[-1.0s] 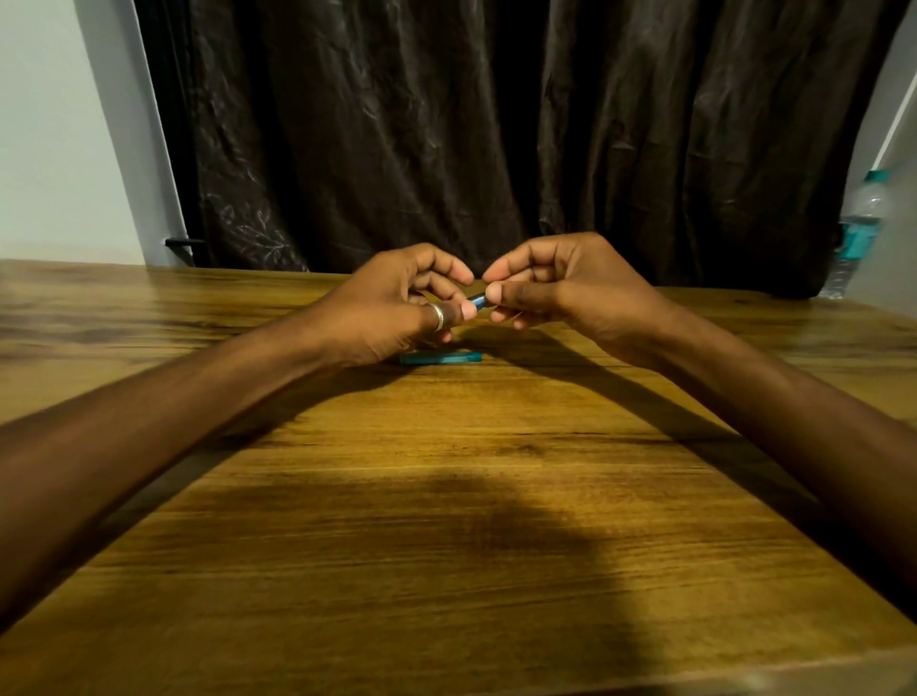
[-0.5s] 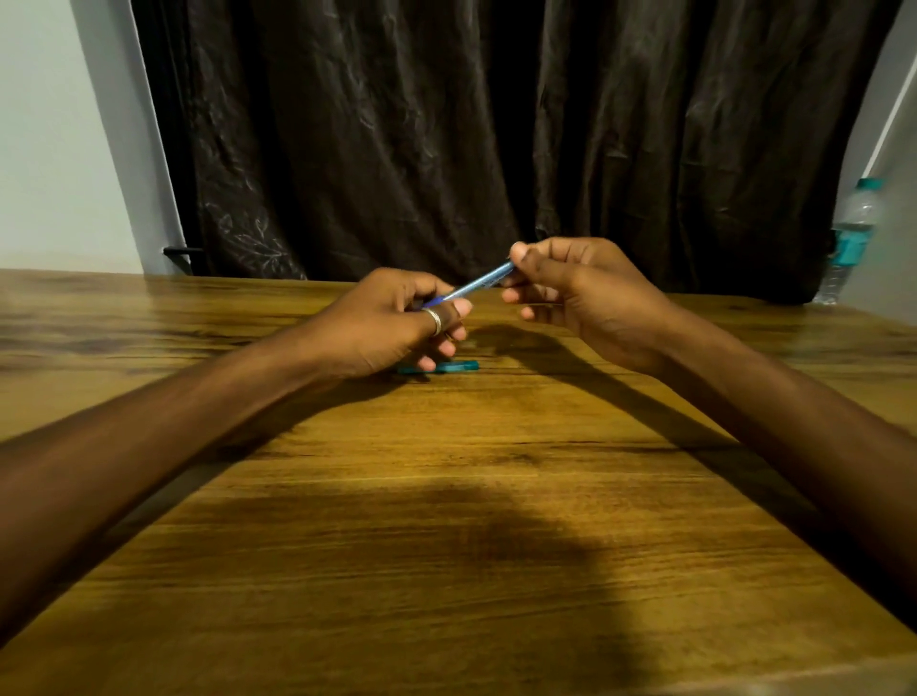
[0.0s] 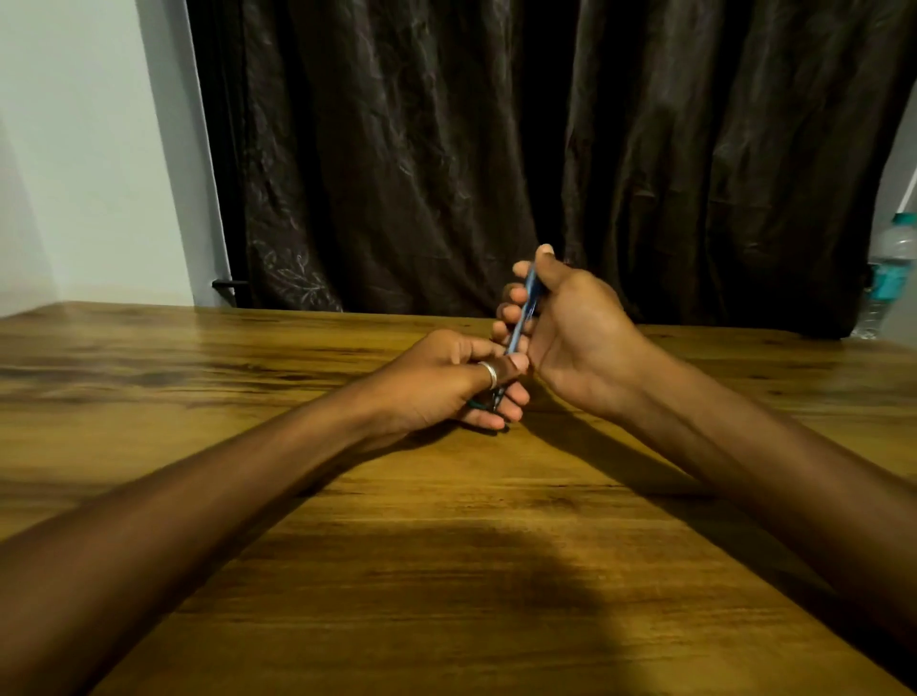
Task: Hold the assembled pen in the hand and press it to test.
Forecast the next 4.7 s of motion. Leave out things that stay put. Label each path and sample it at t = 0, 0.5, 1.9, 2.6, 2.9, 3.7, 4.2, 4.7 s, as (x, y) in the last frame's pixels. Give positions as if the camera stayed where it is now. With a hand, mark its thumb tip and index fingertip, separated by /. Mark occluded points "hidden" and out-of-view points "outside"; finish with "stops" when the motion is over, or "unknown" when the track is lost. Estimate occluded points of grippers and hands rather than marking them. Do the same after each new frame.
blue retractable pen: (517, 334) (515, 346) (537, 347) (539, 348) (539, 348) (542, 347) (545, 349) (554, 340)
left hand: (523, 360)/(531, 376) (475, 311)/(520, 390) (490, 309)/(538, 398) (494, 311)/(543, 399) (495, 312)/(544, 400) (498, 317)/(546, 397) (527, 348)/(550, 398) (521, 462)/(554, 386)
right hand: (542, 252)/(513, 270) (528, 261)/(515, 290) (556, 266)/(535, 283) (559, 266)/(536, 281) (558, 267)/(536, 282) (563, 264)/(542, 279) (559, 268)/(541, 278) (567, 265)/(553, 273)

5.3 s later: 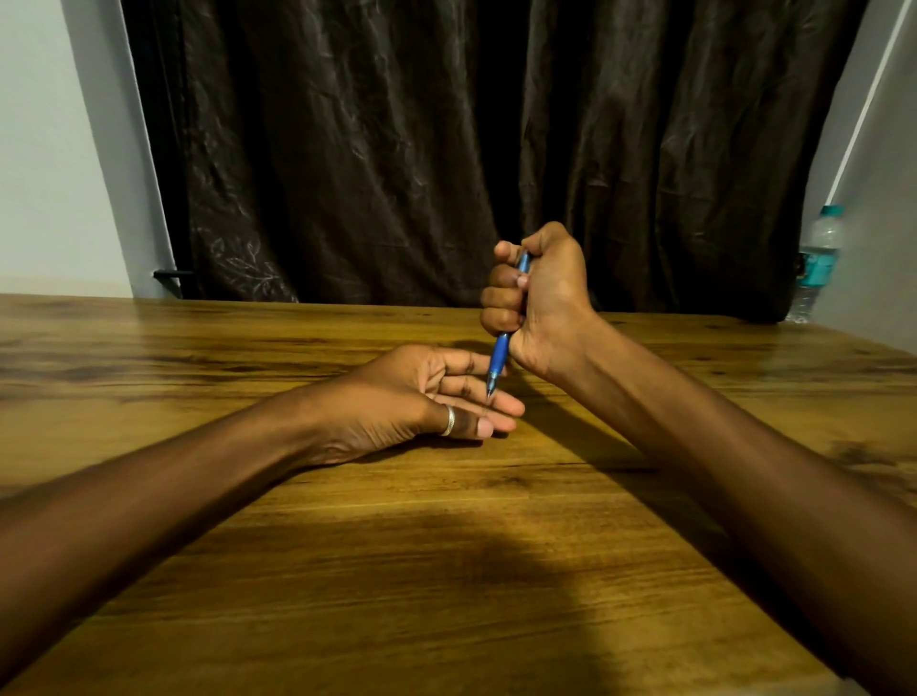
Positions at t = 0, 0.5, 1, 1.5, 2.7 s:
blue retractable pen: (507, 324) (506, 325) (504, 325) (501, 324) (505, 384)
left hand: (484, 433)/(509, 372) (489, 425)/(510, 372) (494, 411)/(509, 377) (491, 360)/(504, 367) (439, 374)/(443, 374)
right hand: (520, 251)/(505, 255) (519, 252)/(506, 256) (517, 253)/(502, 260) (522, 249)/(498, 260) (482, 361)/(487, 363)

